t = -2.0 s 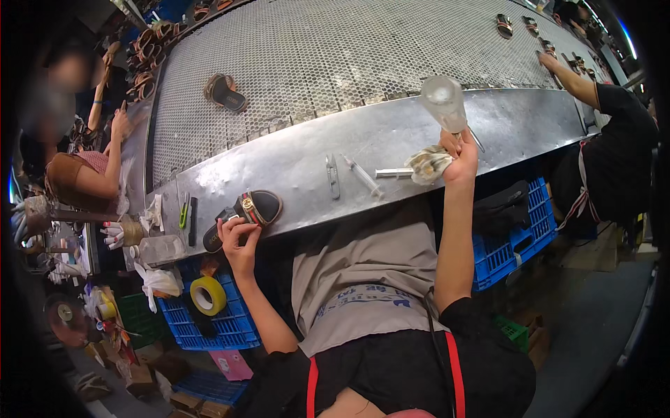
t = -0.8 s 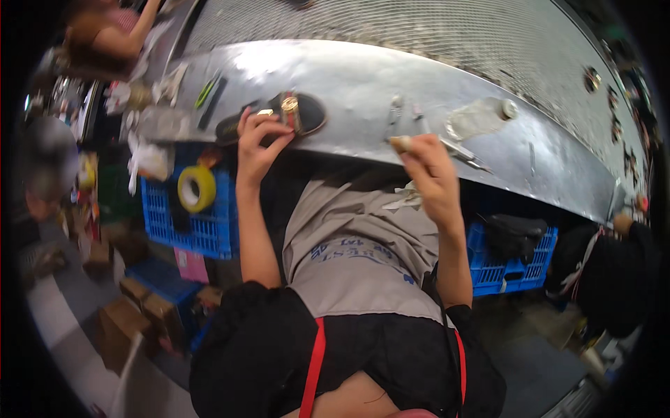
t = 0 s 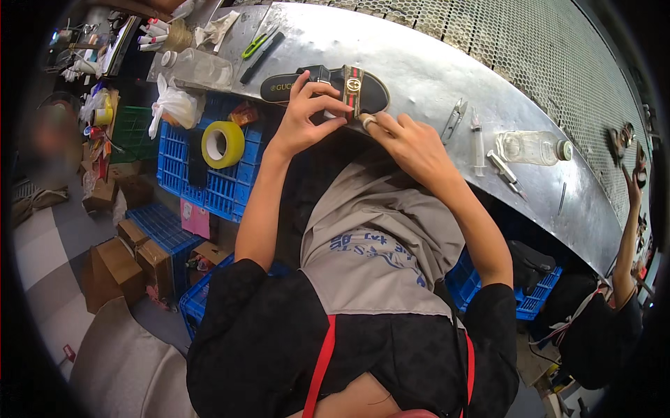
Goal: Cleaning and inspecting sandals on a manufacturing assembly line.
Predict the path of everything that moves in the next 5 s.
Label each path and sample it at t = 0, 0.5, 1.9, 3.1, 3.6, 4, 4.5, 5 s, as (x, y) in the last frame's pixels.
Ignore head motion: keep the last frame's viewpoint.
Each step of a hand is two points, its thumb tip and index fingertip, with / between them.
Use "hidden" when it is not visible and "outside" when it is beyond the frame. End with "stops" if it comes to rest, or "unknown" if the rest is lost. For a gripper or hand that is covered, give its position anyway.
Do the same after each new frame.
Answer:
stained white cloth: (367, 121) (370, 119) (376, 119) (397, 125) (490, 202) (504, 225) (528, 209) (547, 186)
black sandal with striped strap: (326, 91) (325, 93) (328, 90) (324, 88) (329, 86) outside outside outside
left hand: (341, 123)/(347, 110) (340, 123)/(347, 112) (335, 123)/(342, 121) (333, 117)/(337, 113) (347, 106)/(352, 85) (435, 9)/(455, 7) (456, 36)/(443, 9) (453, 31)/(442, 4)
right hand: (389, 139)/(373, 120) (392, 139)/(372, 118) (393, 137)/(378, 121) (411, 155)/(398, 131) (486, 212)/(488, 201) (496, 234)/(499, 227) (521, 214)/(529, 205) (537, 182)/(550, 180)

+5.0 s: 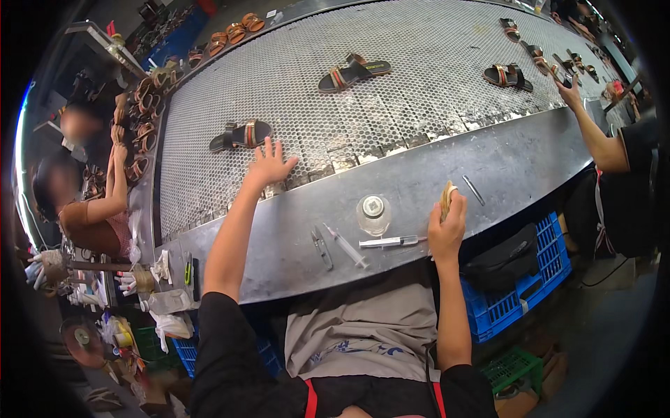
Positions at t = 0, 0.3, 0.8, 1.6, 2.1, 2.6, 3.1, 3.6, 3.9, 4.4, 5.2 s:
stained white cloth: (448, 199) (449, 205) (444, 202) (433, 249) (370, 345) (374, 344) (367, 335) (358, 323) (344, 315) (345, 324) (355, 344)
black sandal with striped strap: (354, 74) (355, 74) (334, 92) (270, 322) (302, 314) (307, 325) (294, 335) (288, 344) (296, 348) stops
left hand: (293, 159)/(275, 142) (328, 108)/(324, 98) (317, 111)/(319, 110) (313, 334)/(312, 317) (348, 333)/(347, 325) (297, 271)/(294, 261) (290, 275)/(312, 266) (298, 292)/(315, 283) (312, 321)/(323, 316) (317, 327)/(322, 324) (321, 319)/(323, 316)
right hand: (436, 206)/(446, 190) (442, 210)/(451, 196) (437, 208)/(445, 193) (422, 254)/(428, 237) (345, 304)/(338, 318) (344, 315)/(336, 318) (334, 351)/(334, 339) (343, 333)/(354, 321) (329, 324)/(343, 316) (328, 326)/(340, 321) (329, 323)/(335, 326)

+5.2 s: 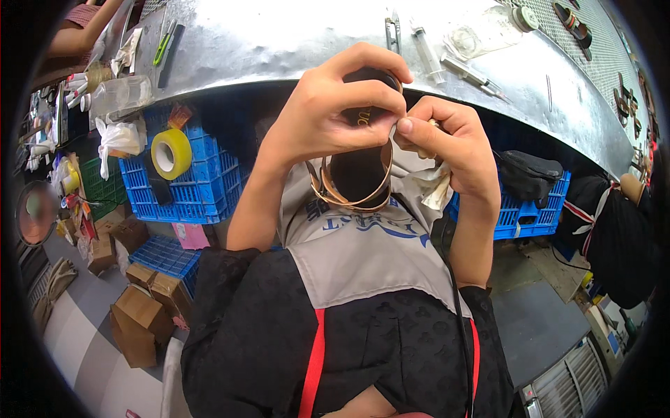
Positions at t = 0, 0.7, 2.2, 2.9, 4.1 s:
stained white cloth: (431, 172) (417, 138) (420, 98) (405, 96) (391, 85)
left hand: (381, 119)/(397, 112) (381, 105)/(384, 102) (381, 126)/(372, 118) (374, 141)/(365, 133) (357, 108)/(355, 112)
right hand: (405, 125)/(402, 136) (391, 123)/(392, 117) (410, 100)/(414, 88) (404, 101)/(412, 100) (408, 114)/(386, 88)

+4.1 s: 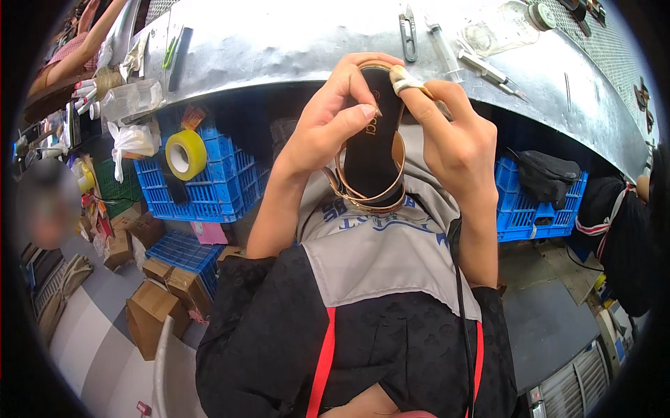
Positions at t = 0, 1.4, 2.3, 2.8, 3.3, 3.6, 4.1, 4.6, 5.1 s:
clear plastic bottle: (505, 28) (505, 28) (505, 28) (505, 28) (505, 28) (505, 28) (505, 28) (505, 28) (520, 19)
stained white cloth: (406, 84) (420, 84) (458, 93) (455, 159) (422, 208) (435, 216) (470, 179) (509, 106) (528, 60)
black sandal with striped strap: (373, 141) (386, 154) (407, 149) (364, 196) (328, 227) (330, 232) (330, 232) (328, 219) (319, 195)
left hand: (371, 109)/(369, 113) (415, 131)/(404, 127) (405, 73)/(432, 66) (421, 185)/(443, 144) (361, 238)/(388, 198) (367, 241)/(390, 204) (370, 234)/(386, 209) (364, 220)/(382, 200) (343, 195)/(361, 178)
right hand: (425, 113)/(402, 86) (446, 105)/(422, 85) (479, 128)/(459, 105) (461, 169)/(453, 156) (439, 224)/(421, 206) (454, 243)/(440, 228) (458, 205)/(475, 149) (508, 25)/(534, 19) (561, 33)/(570, 34)

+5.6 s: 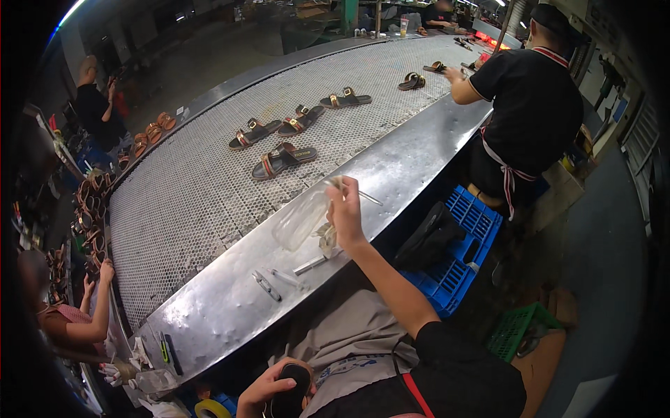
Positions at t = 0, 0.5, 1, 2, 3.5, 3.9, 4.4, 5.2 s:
clear plastic bottle: (304, 216) (298, 227) (302, 242) (302, 242) (302, 242) (302, 242) hidden hidden
stained white cloth: (328, 232) hidden hidden (312, 304) (344, 366) (357, 368) (342, 364) (353, 361)
black sandal with striped strap: (288, 390) (289, 388) (290, 390) (299, 400) (324, 409) stops
left hand: (296, 381)/(307, 369) (294, 377)/(307, 367) (295, 378)/(308, 367) (287, 364)/(319, 366) (310, 364)/(333, 371) (306, 364)/(330, 374) (316, 365)/(335, 377) (314, 362)/(332, 377)
right hand: (330, 188)/(333, 185) (291, 230)/(291, 215) (292, 236)/(293, 215) (320, 305)/(310, 298) (360, 368)/(338, 368) (373, 371)/(356, 369) (353, 362)/(338, 363) (362, 372)/(356, 370)

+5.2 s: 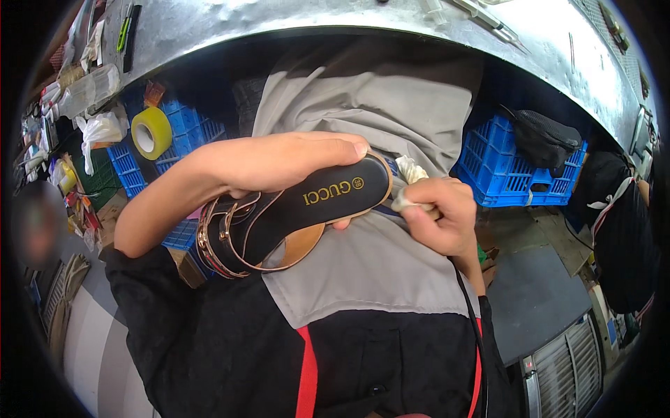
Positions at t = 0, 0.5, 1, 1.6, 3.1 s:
stained white cloth: (408, 186) (409, 195) (400, 190) (375, 151) (600, 79)
left hand: (364, 148)/(364, 187) (365, 150)/(364, 191) (367, 162)/(368, 200) (362, 160)/(372, 190) (242, 3)/outside
right hand: (404, 210)/(402, 205) (402, 220)/(397, 214) (395, 195)/(394, 187) (403, 174)/(381, 156) unknown

